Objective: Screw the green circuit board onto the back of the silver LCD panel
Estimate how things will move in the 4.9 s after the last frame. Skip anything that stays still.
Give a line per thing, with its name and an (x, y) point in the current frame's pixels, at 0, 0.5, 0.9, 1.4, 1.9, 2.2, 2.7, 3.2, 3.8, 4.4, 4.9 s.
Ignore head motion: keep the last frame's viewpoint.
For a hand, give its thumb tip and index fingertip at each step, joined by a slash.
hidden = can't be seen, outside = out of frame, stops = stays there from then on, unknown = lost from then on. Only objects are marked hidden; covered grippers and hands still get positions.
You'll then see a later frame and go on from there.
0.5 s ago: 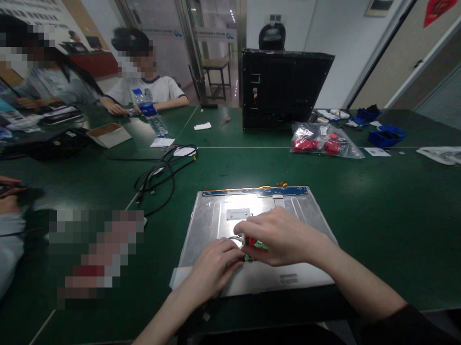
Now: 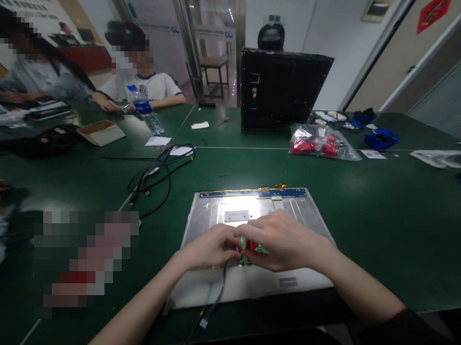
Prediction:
right hand: (246, 253)/(243, 244) (245, 252)/(245, 243) (244, 253)/(245, 243) (253, 250)/(242, 241) (247, 252)/(244, 241) (250, 256)/(244, 243) (251, 251)/(246, 242) (256, 254)/(244, 244) (245, 256)/(243, 241) (251, 255)/(247, 245) (255, 254)/(245, 246)

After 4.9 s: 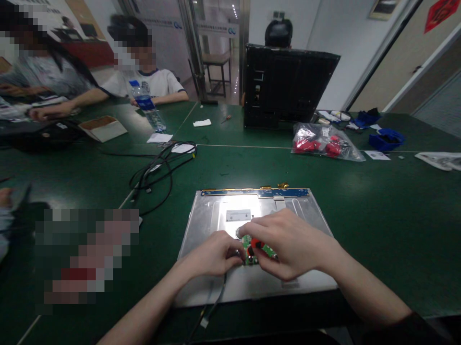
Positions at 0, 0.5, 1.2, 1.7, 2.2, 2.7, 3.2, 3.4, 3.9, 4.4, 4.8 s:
right hand: (258, 254)/(248, 246) (247, 259)/(248, 243) (251, 258)/(248, 245) (251, 253)/(251, 242) (258, 255)/(249, 246) (260, 262)/(254, 251) (253, 255)/(252, 246) (260, 257)/(254, 249) (253, 252)/(252, 245) (261, 257)/(252, 249) (254, 255)/(250, 244)

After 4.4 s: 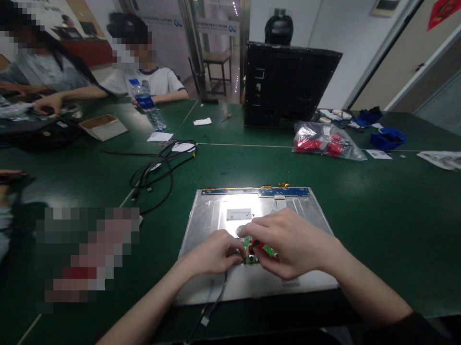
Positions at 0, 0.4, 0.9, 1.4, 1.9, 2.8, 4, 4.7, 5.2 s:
right hand: (261, 256)/(252, 248) (254, 254)/(251, 243) (252, 250)/(250, 241) (258, 254)/(250, 245) (260, 258)/(255, 250) (259, 254)/(252, 248) stops

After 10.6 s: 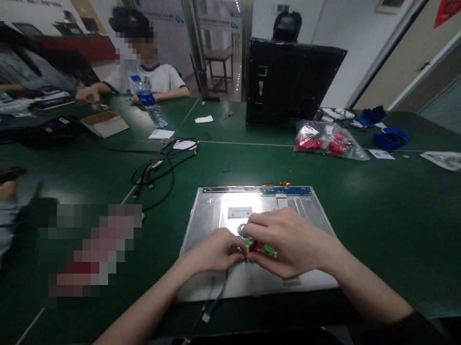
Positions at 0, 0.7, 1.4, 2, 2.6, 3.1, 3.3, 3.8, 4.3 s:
right hand: (253, 257)/(253, 246) (260, 256)/(251, 246) (258, 256)/(252, 249) (248, 254)/(249, 247) (246, 255)/(251, 240) (259, 254)/(252, 247) (254, 256)/(248, 246) (257, 258)/(240, 243) (256, 259)/(242, 246)

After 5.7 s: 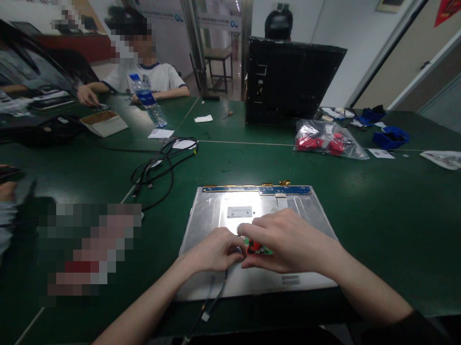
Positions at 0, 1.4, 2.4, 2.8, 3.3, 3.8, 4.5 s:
right hand: (245, 264)/(249, 244) (251, 250)/(247, 239) (243, 263)/(251, 241) (256, 254)/(251, 244) (257, 255)/(250, 244) (255, 255)/(251, 245) (259, 257)/(252, 246)

